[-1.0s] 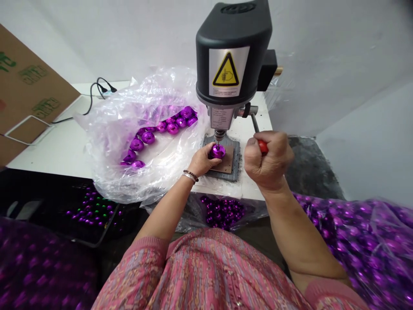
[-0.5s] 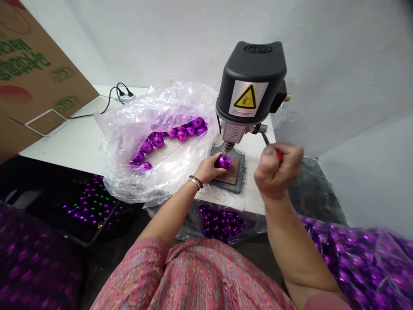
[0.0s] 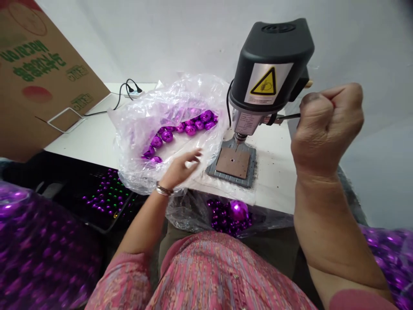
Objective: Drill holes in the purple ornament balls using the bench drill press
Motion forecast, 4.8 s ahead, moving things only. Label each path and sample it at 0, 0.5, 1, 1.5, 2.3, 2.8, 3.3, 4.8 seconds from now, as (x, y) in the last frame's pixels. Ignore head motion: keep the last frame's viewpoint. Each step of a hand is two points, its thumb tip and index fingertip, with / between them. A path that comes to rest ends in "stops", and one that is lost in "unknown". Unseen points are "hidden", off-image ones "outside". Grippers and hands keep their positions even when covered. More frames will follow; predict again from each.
drill press lever with red knob: (321, 110) (327, 107) (328, 86) (330, 66) (331, 67) (340, 80) (338, 84) (339, 57)
purple ornament ball: (156, 160) (170, 147) (222, 158) (231, 153) (237, 155) (235, 156) (236, 158) (234, 153)
left hand: (193, 165)/(198, 152) (176, 156)/(171, 141) (220, 158)/(221, 153) (236, 156)/(228, 147) (237, 163)/(233, 146) (237, 164)/(233, 152) (237, 164)/(231, 150) (235, 155)/(229, 156)

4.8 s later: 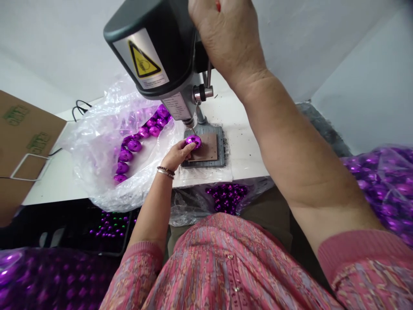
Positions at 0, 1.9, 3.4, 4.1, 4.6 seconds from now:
drill press lever with red knob: (217, 9) (219, 37) (218, 34) (220, 88) (220, 117)
purple ornament ball: (193, 142) hidden (200, 143) stops
right hand: outside/(221, 10) (195, 20)/(216, 40) (188, 17)/(216, 40) (198, 87)/(213, 90) (204, 115)/(212, 115)

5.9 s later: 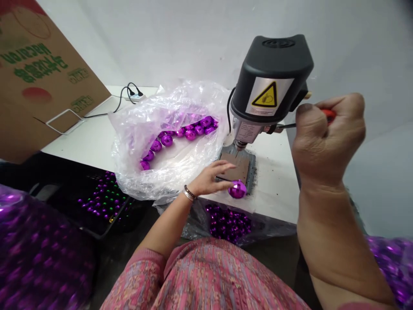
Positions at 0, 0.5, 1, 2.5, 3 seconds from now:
drill press lever with red knob: (327, 116) (325, 120) (337, 84) (334, 94) (291, 158)
purple ornament ball: (191, 134) (190, 132) (206, 155) (234, 162) (234, 162)
left hand: (229, 179)/(232, 164) (198, 139)/(192, 130) (202, 156)/(206, 146) (237, 170)/(233, 153) (237, 170)/(235, 155)
right hand: (304, 104)/(308, 114) (300, 110)/(305, 118) (317, 74)/(324, 91) (310, 84)/(329, 97) (277, 152)/(280, 150)

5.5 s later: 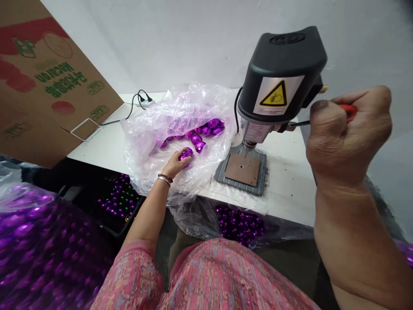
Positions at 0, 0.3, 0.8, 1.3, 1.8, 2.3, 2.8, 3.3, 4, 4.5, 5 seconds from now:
drill press lever with red knob: (345, 113) (345, 114) (342, 116) (339, 120) (339, 120) (338, 120) (339, 122) (347, 97) (358, 66) (358, 65) (361, 77)
purple ornament ball: hidden (189, 158) (224, 170) (226, 178) (216, 184) (113, 174) hidden hidden hidden hidden hidden
purple ornament ball: hidden hidden (183, 157) (183, 157) (183, 157) (183, 157) (182, 157) (227, 168) (236, 161) (241, 161) (243, 162)
right hand: (323, 98)/(322, 107) (323, 100)/(321, 106) (323, 101)/(322, 112) (316, 109)/(321, 118) (317, 109)/(322, 119) (314, 111)/(318, 117) (314, 111)/(319, 115) (324, 84)/(335, 100) (336, 52)/(355, 74) (339, 50)/(359, 72) (332, 69)/(353, 85)

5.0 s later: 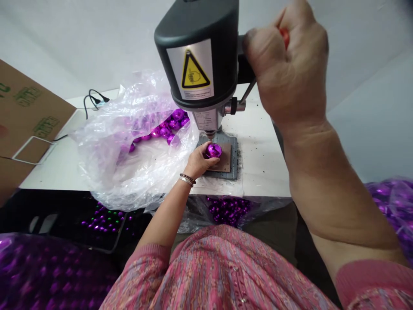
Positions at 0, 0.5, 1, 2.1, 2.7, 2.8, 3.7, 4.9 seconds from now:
drill press lever with red knob: (281, 39) (256, 138) (251, 147) (276, 85) (279, 72) (281, 53) (277, 30) (280, 31)
purple ornament ball: (172, 139) (172, 139) (172, 139) (164, 140) (160, 135) (168, 146) (207, 153) (213, 151)
left hand: (218, 160)/(213, 143) (218, 160)/(216, 144) (219, 160)/(214, 144) (166, 137)/(167, 139) (154, 136)/(162, 137) (159, 143)/(170, 139) (211, 159)/(206, 148) (216, 160)/(215, 142)
right hand: (253, 33)/(276, 50) (241, 135)/(243, 132) (240, 142)/(241, 140) (251, 71)/(261, 88) (253, 62)/(261, 78) (257, 45)/(266, 66) (256, 11)/(277, 36) (254, 15)/(279, 38)

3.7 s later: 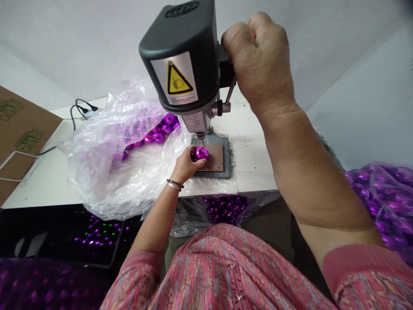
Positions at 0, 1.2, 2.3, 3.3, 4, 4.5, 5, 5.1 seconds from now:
drill press lever with red knob: (249, 40) (251, 41) (239, 142) (254, 91) (254, 92) (266, 87) (266, 92) (265, 91)
bench drill press: (188, 102) (188, 102) (188, 102) (188, 102) (200, 102) (189, 105) stops
purple ornament ball: (200, 154) (206, 152) (208, 153) (212, 179) hidden hidden hidden hidden
left hand: (204, 160)/(199, 150) (210, 160)/(207, 143) (211, 161)/(208, 144) (211, 191)/(215, 162) (200, 160)/(192, 150) (180, 154)/(182, 147) (165, 139)/(159, 136) (160, 138)/(158, 135)
right hand: (230, 24)/(249, 45) (228, 28)/(251, 47) (229, 138)/(229, 138) (234, 82)/(245, 96) (235, 86)/(247, 96) (243, 82)/(251, 93) (241, 89)/(250, 94) (240, 89)/(250, 94)

